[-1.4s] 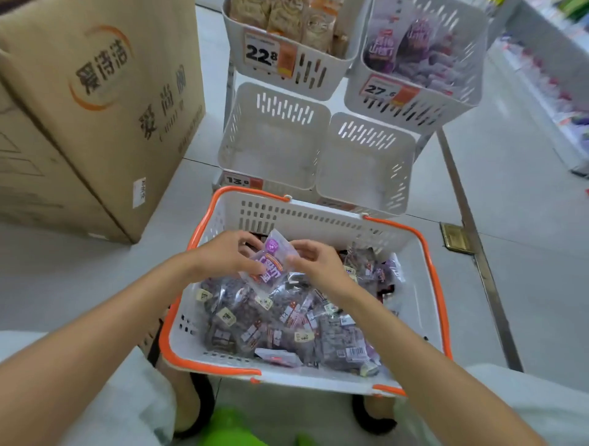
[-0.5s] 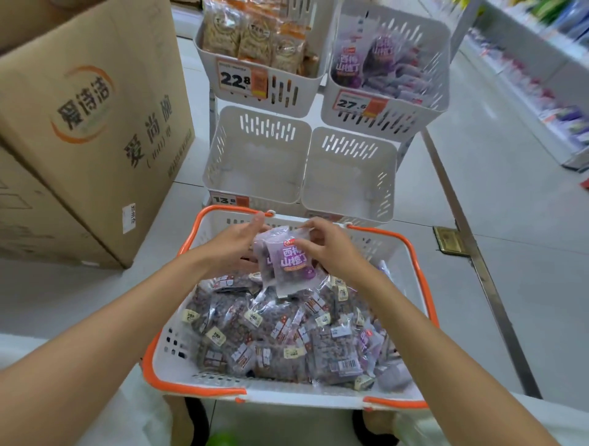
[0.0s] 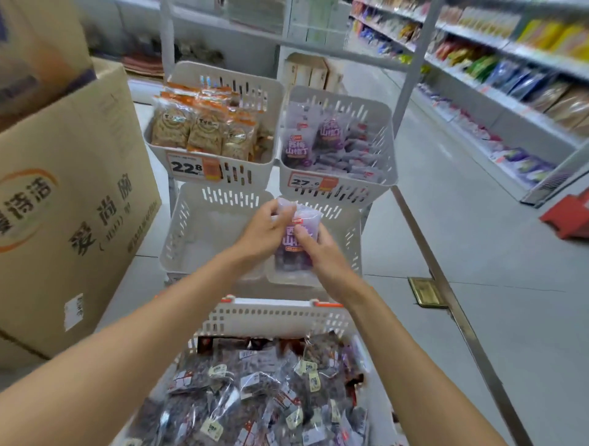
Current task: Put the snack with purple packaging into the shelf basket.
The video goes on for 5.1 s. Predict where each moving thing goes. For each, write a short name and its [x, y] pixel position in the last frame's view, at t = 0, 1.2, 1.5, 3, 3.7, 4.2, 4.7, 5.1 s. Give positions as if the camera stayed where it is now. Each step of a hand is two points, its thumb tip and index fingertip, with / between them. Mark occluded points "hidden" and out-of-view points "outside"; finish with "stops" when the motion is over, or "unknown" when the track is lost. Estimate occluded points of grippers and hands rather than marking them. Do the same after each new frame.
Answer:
purple snack packet: [296, 238] [331, 150] stops
purple snack packet: hidden hidden hidden [275, 364] [309, 384] [279, 374] [293, 358] [279, 287]
purple snack packet: hidden hidden hidden [336, 392] [336, 392] [297, 378] [303, 358] [289, 291]
purple snack packet: outside outside outside outside outside outside [331, 362] [319, 298]
left hand: [295, 206]/[295, 221] [305, 152]/[295, 116] [308, 155]/[302, 117] [285, 364]/[280, 349] [340, 401]/[342, 382] [306, 398]/[309, 391] [305, 335]/[318, 345] [294, 266]/[305, 276]
right hand: [294, 229]/[290, 224] [323, 154]/[346, 132] [327, 158]/[364, 134] [332, 393]/[326, 373] [340, 376]/[336, 365] outside [310, 335]/[325, 306] [305, 265]/[321, 249]

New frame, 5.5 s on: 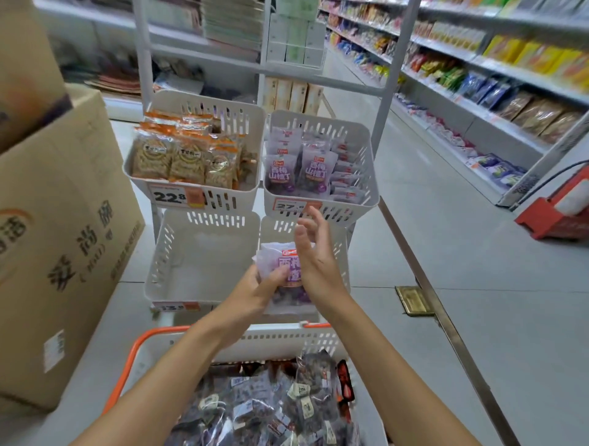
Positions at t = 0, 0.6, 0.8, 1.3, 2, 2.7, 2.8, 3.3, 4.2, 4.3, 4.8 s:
purple snack packet: [289, 271] [350, 183] [352, 173] [348, 181] [350, 181] [354, 191] [353, 189] [340, 185] [344, 189] [348, 193] [347, 195]
left hand: [294, 262]/[303, 265] [339, 141]/[339, 148] [336, 134]/[350, 146] [320, 180]/[312, 159] [328, 182]/[322, 145] [314, 186]/[320, 148] [317, 182]/[324, 142] [321, 195]/[322, 152] [323, 192]/[325, 147] [322, 189]/[323, 146] [280, 275]/[269, 251]
right hand: [290, 231]/[300, 210] [342, 173]/[337, 171] [346, 161]/[341, 168] [335, 187]/[354, 153] [334, 195]/[355, 151] [343, 195]/[373, 163] [344, 192]/[379, 153] [333, 183]/[345, 160] [337, 188]/[362, 150] [336, 191]/[366, 151] [288, 288]/[287, 267]

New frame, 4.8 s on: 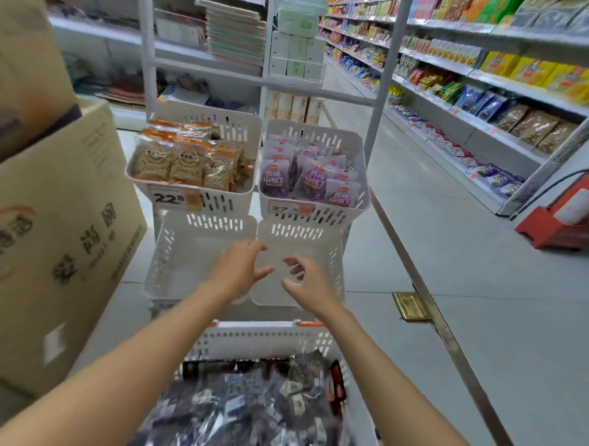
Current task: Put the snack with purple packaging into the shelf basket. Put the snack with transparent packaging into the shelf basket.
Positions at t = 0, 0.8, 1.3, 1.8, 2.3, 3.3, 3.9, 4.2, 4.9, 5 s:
clear packet of dark snacks: hidden [223, 374] [162, 393] [165, 391] [195, 329] [174, 289] stops
clear packet of dark snacks: hidden outside [210, 442] [210, 413] [196, 330] [173, 283] stops
clear packet of dark snacks: hidden hidden hidden hidden hidden hidden hidden [170, 396] [155, 383] [171, 368]
clear packet of dark snacks: hidden hidden hidden hidden [212, 388] [212, 388] [212, 388] [194, 414] [209, 366] [192, 360]
left hand: [274, 268]/[265, 246] [202, 386]/[180, 351] [165, 411]/[152, 386] [155, 407]/[153, 382] [193, 334]/[186, 316] [173, 295]/[145, 266] [176, 358]/[173, 335] [192, 387]/[186, 377] [152, 345]/[163, 345] [171, 330]/[190, 337]
right hand: [282, 280]/[282, 261] [237, 364]/[232, 368] outside/[232, 400] [231, 414]/[232, 411] [194, 341]/[225, 295] [187, 288]/[190, 273] [210, 414]/[219, 376] [179, 421]/[175, 405] [218, 352]/[220, 352] [197, 342]/[201, 337]

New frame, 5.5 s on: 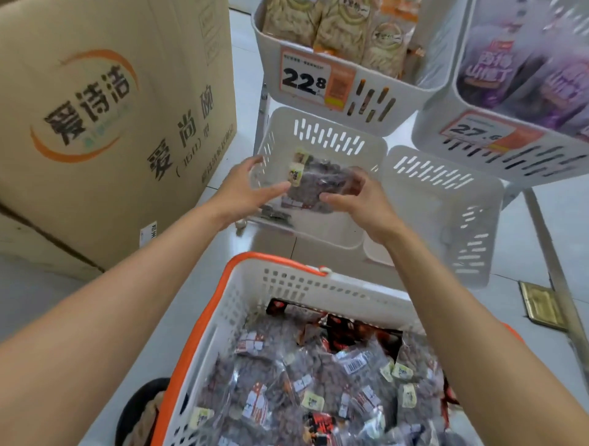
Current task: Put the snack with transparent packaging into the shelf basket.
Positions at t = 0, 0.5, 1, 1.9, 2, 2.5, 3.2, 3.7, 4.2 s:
clear packet of dark snacks: [315, 177] [276, 203] stops
clear packet of dark snacks: [318, 186] [281, 195] stops
clear packet of dark snacks: hidden hidden hidden [365, 396] [363, 398] [325, 380] [268, 336] [303, 352] [306, 294]
clear packet of dark snacks: hidden hidden hidden hidden hidden [376, 403] [313, 350] [338, 352] [331, 292]
left hand: [290, 181]/[266, 154] [264, 198]/[260, 186] [291, 262]/[288, 236] [365, 386]/[357, 376] [378, 390]/[361, 387] [324, 379]/[298, 360] [268, 355]/[258, 312] [330, 367]/[312, 321] [315, 330]/[311, 279]
right hand: [321, 200]/[331, 183] [280, 211]/[285, 196] [333, 312]/[328, 281] [379, 430]/[359, 405] outside/[359, 394] outside/[384, 431] [314, 369]/[336, 331] [324, 354]/[329, 286] [314, 314]/[340, 267]

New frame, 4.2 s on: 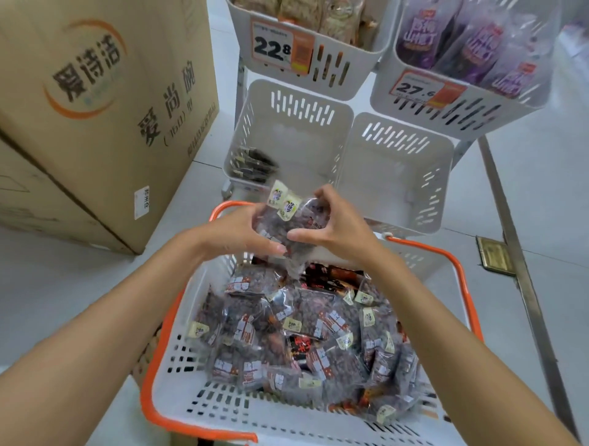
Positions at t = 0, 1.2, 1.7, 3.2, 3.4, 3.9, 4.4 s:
clear packet of dark snacks: [279, 221] [259, 152] [263, 149] stops
clear packet of dark snacks: [300, 223] [265, 142] stops
clear packets of dark snacks: hidden hidden hidden [294, 269] [296, 217] [304, 126] [269, 127]
left hand: [287, 251]/[285, 216] [255, 169]/[234, 131] [264, 204]/[259, 178] [298, 284]/[289, 257] [296, 224]/[292, 199] [266, 156]/[235, 121] [260, 150]/[235, 120]
right hand: [285, 236]/[307, 204] [266, 153]/[274, 142] [292, 246]/[288, 226] [292, 276]/[302, 224] [307, 235]/[302, 199] [304, 139]/[315, 126] [270, 138]/[288, 119]

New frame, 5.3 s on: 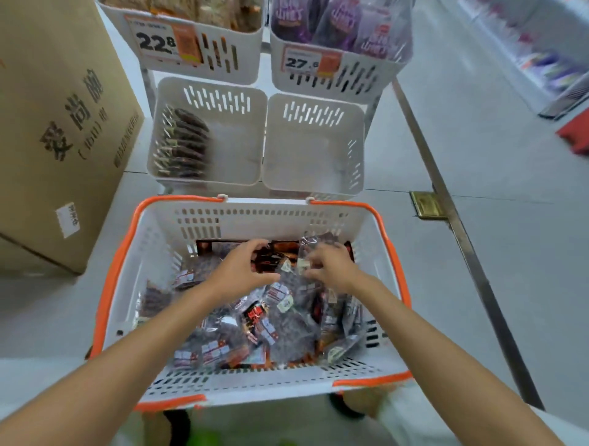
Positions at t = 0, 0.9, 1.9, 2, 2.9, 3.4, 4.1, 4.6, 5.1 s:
clear packets of dark snacks: [316, 253] [258, 235] [223, 173] stops
clear packet of dark snacks: hidden [243, 293] [243, 293] [243, 293] [257, 291] [216, 281] [225, 246] [219, 157] [229, 178]
clear packet of dark snacks: hidden hidden [315, 255] [315, 255] [315, 255] [315, 251] [233, 242] [223, 150] [225, 157]
left hand: [282, 276]/[270, 239] [265, 259]/[264, 242] [193, 177]/[180, 153] [192, 175]/[180, 152] [262, 314]/[253, 269] [222, 291]/[213, 286] [238, 254]/[223, 246] [212, 176]/[199, 131] [197, 176]/[180, 143]
right hand: [303, 274]/[315, 275] [241, 221]/[246, 189] [215, 180]/[223, 172] [214, 177]/[222, 164] [262, 310]/[263, 292] [307, 259]/[331, 237] [241, 255]/[241, 243] [223, 165]/[222, 138] [215, 161]/[229, 153]

